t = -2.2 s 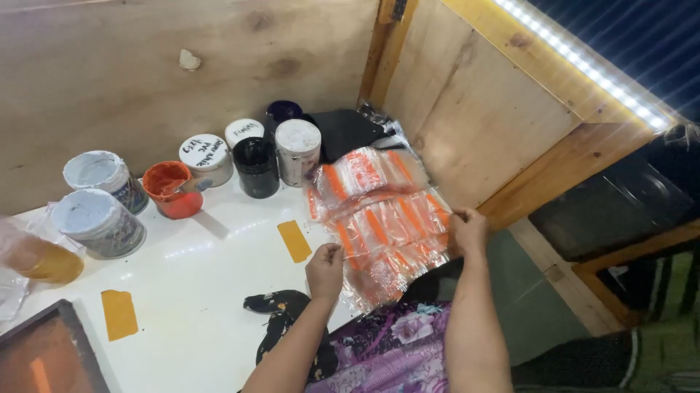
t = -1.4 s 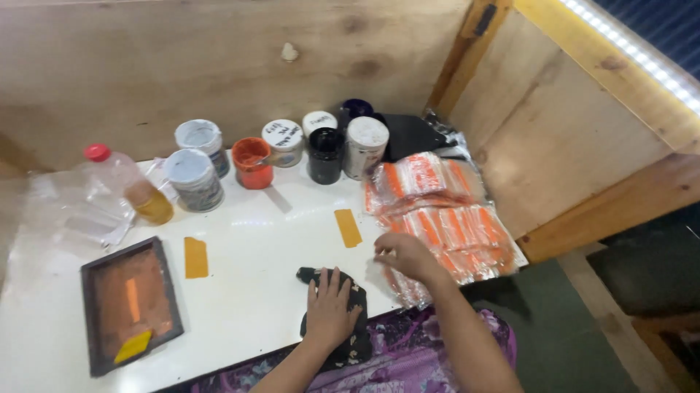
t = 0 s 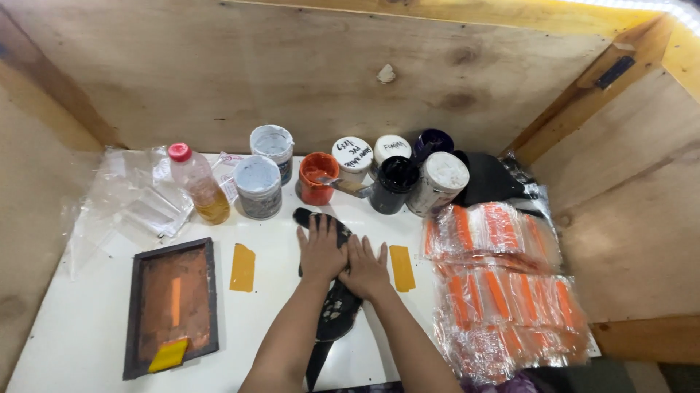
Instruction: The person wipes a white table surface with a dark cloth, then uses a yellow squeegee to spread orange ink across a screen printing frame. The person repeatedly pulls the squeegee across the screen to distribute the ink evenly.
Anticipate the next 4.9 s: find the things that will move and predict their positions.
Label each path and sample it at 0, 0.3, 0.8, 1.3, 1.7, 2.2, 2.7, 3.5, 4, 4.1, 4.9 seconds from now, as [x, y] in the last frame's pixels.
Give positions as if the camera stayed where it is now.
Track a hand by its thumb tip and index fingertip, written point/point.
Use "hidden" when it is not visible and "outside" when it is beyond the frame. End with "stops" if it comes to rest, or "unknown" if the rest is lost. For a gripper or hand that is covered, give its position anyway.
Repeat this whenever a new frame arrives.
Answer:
black floral cloth: [334, 289] [382, 286] [349, 329] [303, 334] [312, 352] [308, 355] [307, 360] [305, 362] [304, 361] [302, 365] [263, 371]
left hand: [346, 244]/[333, 220] [397, 266]/[392, 236] [368, 307]/[359, 270] [275, 285]/[266, 277] [313, 283]/[315, 282] [313, 285]/[314, 282] [315, 285]/[316, 279] [316, 284]/[317, 281] [314, 281]/[318, 276] [318, 284]/[321, 280] [275, 291]/[270, 276]
right hand: [341, 272]/[350, 239] [400, 248]/[402, 231] [360, 273]/[366, 271] [333, 268]/[328, 268] [318, 288]/[326, 286] [317, 287]/[314, 278] [319, 286]/[317, 279] [320, 286]/[317, 274] [316, 287]/[317, 286] [319, 288]/[327, 255] [277, 344]/[267, 316]

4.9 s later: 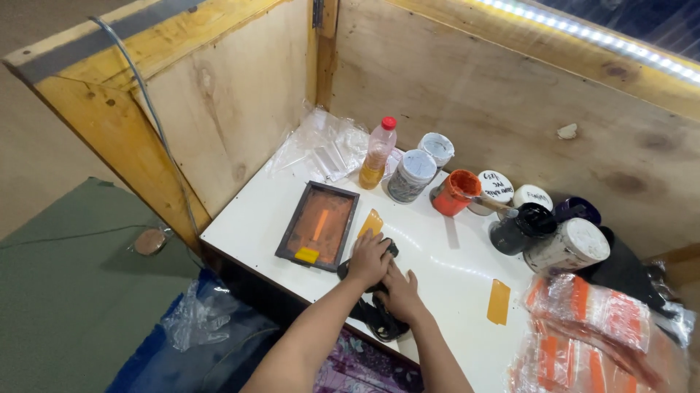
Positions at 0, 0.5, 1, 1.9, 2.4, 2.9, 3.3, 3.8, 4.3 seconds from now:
black floral cloth: [374, 295] [362, 285] stops
left hand: [391, 253]/[389, 241] [328, 191]/[326, 179] [297, 173]/[289, 168] [405, 279]/[403, 266] [421, 288]/[414, 270] [406, 281]/[403, 265] [401, 278]/[392, 261] [402, 275]/[389, 256] [397, 278]/[383, 279]
right hand: [375, 291]/[374, 268] [388, 237]/[388, 235] [384, 227]/[384, 223] [463, 276]/[473, 265] [485, 276]/[492, 272] [463, 295]/[479, 290] [458, 298]/[469, 297] [460, 300]/[469, 302] [458, 299]/[467, 294]

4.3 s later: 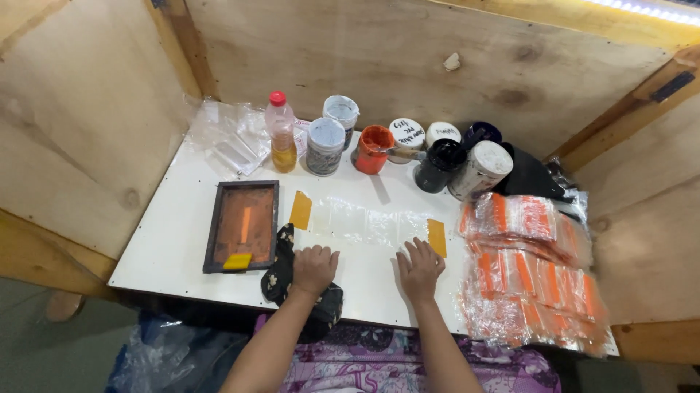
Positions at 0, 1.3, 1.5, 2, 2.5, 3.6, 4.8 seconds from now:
black floral cloth: [295, 284] [331, 299] [331, 296] [331, 296] [346, 316] [336, 309] [358, 313]
clear plastic sheet: [367, 226] [368, 222] [369, 223] [369, 224] [377, 222] [370, 223] [385, 230]
left hand: [338, 253]/[326, 259] [319, 239]/[324, 228] [318, 240]/[324, 228] [316, 233]/[313, 230] [380, 239]/[379, 236] [322, 226]/[321, 220] [376, 242]/[375, 232]
right hand: [399, 252]/[406, 245] [337, 243]/[333, 232] [350, 245]/[343, 232] [349, 244]/[340, 235] [339, 269]/[341, 272] [335, 270]/[344, 250] [389, 264]/[381, 270]

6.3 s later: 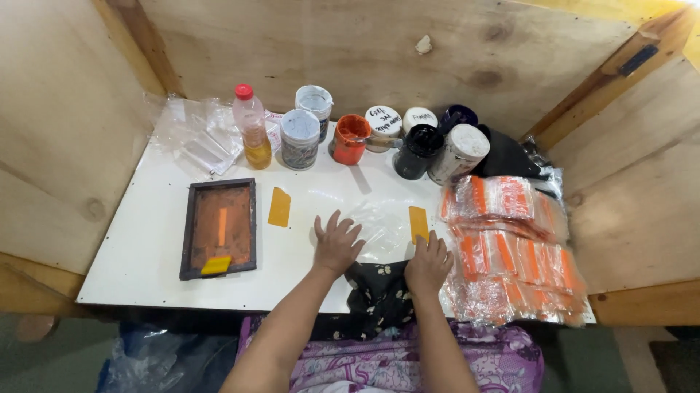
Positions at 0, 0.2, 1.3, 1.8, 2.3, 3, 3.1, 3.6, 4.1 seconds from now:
black floral cloth: [381, 295] [376, 297] [353, 275] [321, 295] [333, 310] [344, 302] stops
clear plastic sheet: [366, 222] [374, 224] [277, 198] [296, 176] [300, 175] [329, 207] [331, 210] [351, 213] [360, 215]
left hand: [362, 242]/[359, 229] [376, 246]/[372, 242] [268, 195]/[275, 194] [283, 173]/[289, 173] [293, 175]/[298, 175] [283, 209]/[286, 209] [284, 211]/[289, 211] [331, 240]/[324, 229] [343, 252]/[343, 241]
right hand: [420, 250]/[419, 239] [385, 251]/[389, 240] [335, 229]/[361, 208] [282, 263]/[277, 235] [289, 282]/[296, 247] [352, 234]/[368, 216] [339, 238]/[353, 216] [368, 250]/[389, 231] [372, 249]/[392, 235]

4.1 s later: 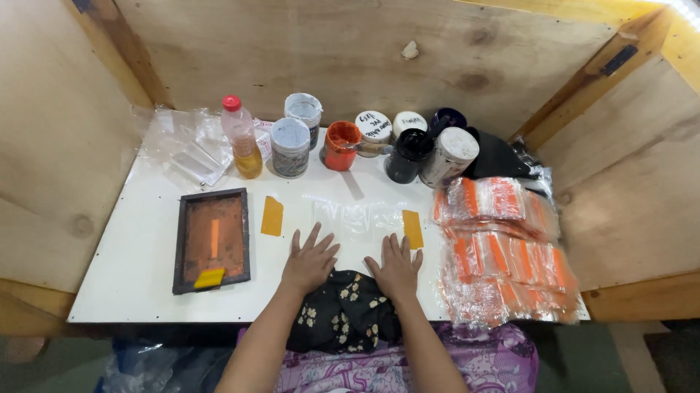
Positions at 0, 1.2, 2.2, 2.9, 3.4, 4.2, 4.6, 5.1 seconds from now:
black floral cloth: [346, 311] [346, 311] [346, 311] [318, 308] [311, 325] [300, 316] [306, 318] [219, 273]
screen printing frame: [212, 239] [212, 239] [212, 239] [212, 239] [212, 239] [216, 242] [305, 216] [394, 234]
yellow squeegee: [209, 278] [209, 278] [209, 278] [209, 278] [209, 278] [216, 279] [314, 246] [394, 270]
left hand: [337, 258]/[337, 247] [323, 242]/[306, 233] [321, 243]/[306, 230] [294, 249]/[307, 257] [315, 269]/[303, 276] [309, 279]/[299, 288] [315, 286]/[304, 284] [273, 230]/[258, 206]
right hand: [365, 254]/[386, 240] [370, 251]/[390, 239] [369, 255]/[390, 234] [310, 258]/[304, 244] [300, 245]/[304, 240] [244, 270]/[254, 254] [335, 248]/[335, 233] [420, 268]/[426, 251]

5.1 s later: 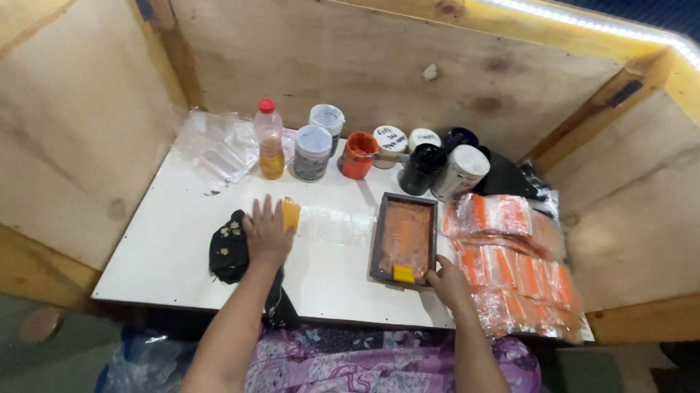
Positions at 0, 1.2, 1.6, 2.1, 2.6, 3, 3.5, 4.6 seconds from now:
left hand: [291, 227]/[280, 202] [390, 275]/[369, 239] [389, 271]/[375, 239] [391, 269]/[378, 241] [391, 268]/[377, 245] [392, 264]/[379, 247] [386, 260]/[379, 246] [383, 266]/[378, 245]
right hand: [429, 273]/[435, 258] [418, 264]/[423, 249] [420, 259]/[422, 247] [424, 260]/[427, 249] [424, 262]/[428, 248] [423, 263]/[425, 251] [424, 262]/[426, 252] [401, 277]/[401, 267]

